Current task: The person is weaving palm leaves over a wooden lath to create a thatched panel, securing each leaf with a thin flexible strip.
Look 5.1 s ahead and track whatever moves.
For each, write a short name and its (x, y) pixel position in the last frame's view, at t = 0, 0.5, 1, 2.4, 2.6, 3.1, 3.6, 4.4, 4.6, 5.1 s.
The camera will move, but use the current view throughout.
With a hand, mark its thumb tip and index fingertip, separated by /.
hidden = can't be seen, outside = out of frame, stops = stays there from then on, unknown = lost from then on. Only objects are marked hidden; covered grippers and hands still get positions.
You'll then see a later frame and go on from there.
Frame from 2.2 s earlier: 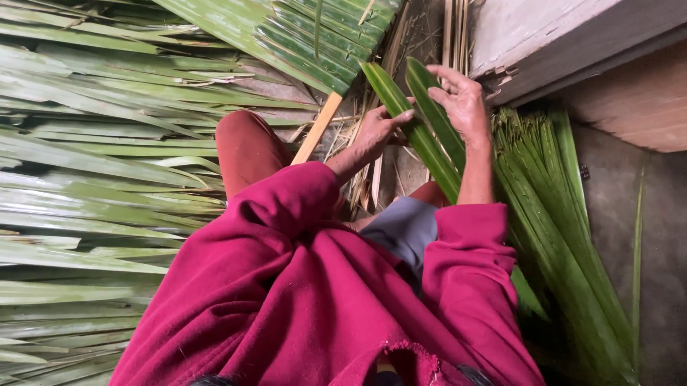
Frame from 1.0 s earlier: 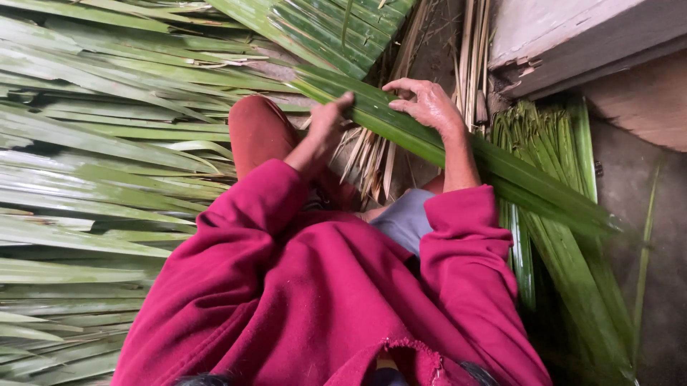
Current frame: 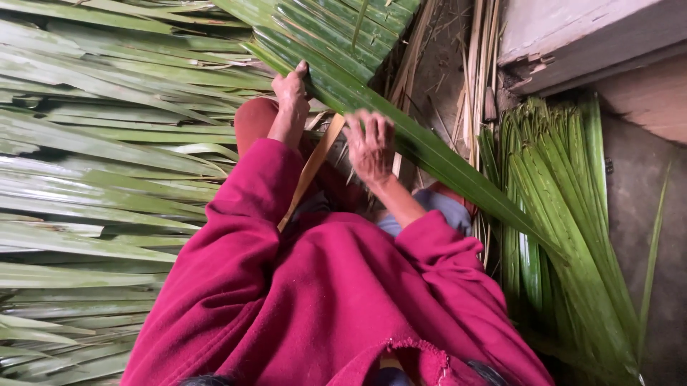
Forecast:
pair of long green palm leaves: (399, 129) (390, 109) (380, 93) (381, 98) (381, 96) (381, 87) (377, 85) (372, 99) (368, 95) (370, 86)
thatched palm leaf panel: (338, 27) (340, 14) (367, 6) stops
wooden lath: (317, 161) (316, 156) (332, 153) stops
left hand: (301, 61)/(299, 65) (299, 59)/(299, 68) (310, 42)/(304, 49) (346, 74)/(345, 79) (345, 72)/(343, 76) (355, 71)/(350, 76) (353, 70)/(347, 77) (352, 82)/(340, 88) (353, 82)/(343, 89) (361, 76)/(348, 84)
right hand: (344, 125)/(348, 111) (336, 128)/(340, 114) (371, 87)/(387, 66) (384, 95)/(388, 76) (389, 98)/(398, 90) (383, 94)/(402, 100) (378, 90)/(389, 102) (373, 80)/(384, 96) (374, 80)/(385, 92) (380, 77)/(383, 87)

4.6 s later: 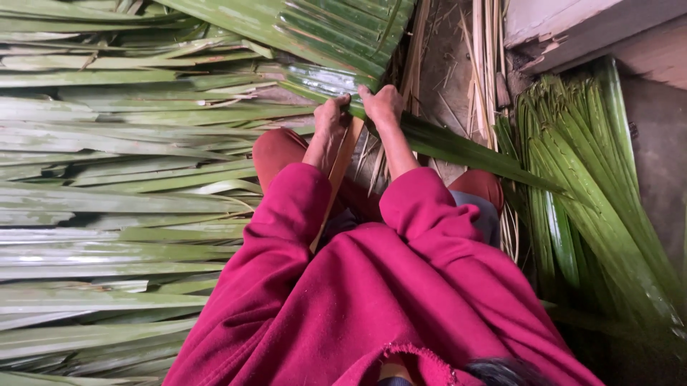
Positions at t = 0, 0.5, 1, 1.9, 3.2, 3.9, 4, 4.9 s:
pair of long green palm leaves: (363, 102) (363, 92) (338, 58) (316, 59) (291, 73) (291, 80) (293, 81) (297, 59)
thatched palm leaf panel: (333, 29) (333, 29) (333, 29) (333, 29) (349, 2) outside outside (352, 5)
left hand: (347, 92)/(339, 100) (351, 86)/(342, 95) (349, 79)/(353, 79) (308, 45)/(300, 47) (300, 65)/(304, 70) (303, 72)/(306, 75) (304, 73)/(307, 75) (303, 48)/(306, 53)
right hand: (362, 87)/(377, 96) (369, 83)/(376, 91) (372, 60)/(380, 69) (376, 79)/(384, 84) (400, 27)/(414, 32) (390, 61)/(398, 39) (398, 66)/(398, 39) (402, 62)/(397, 48)

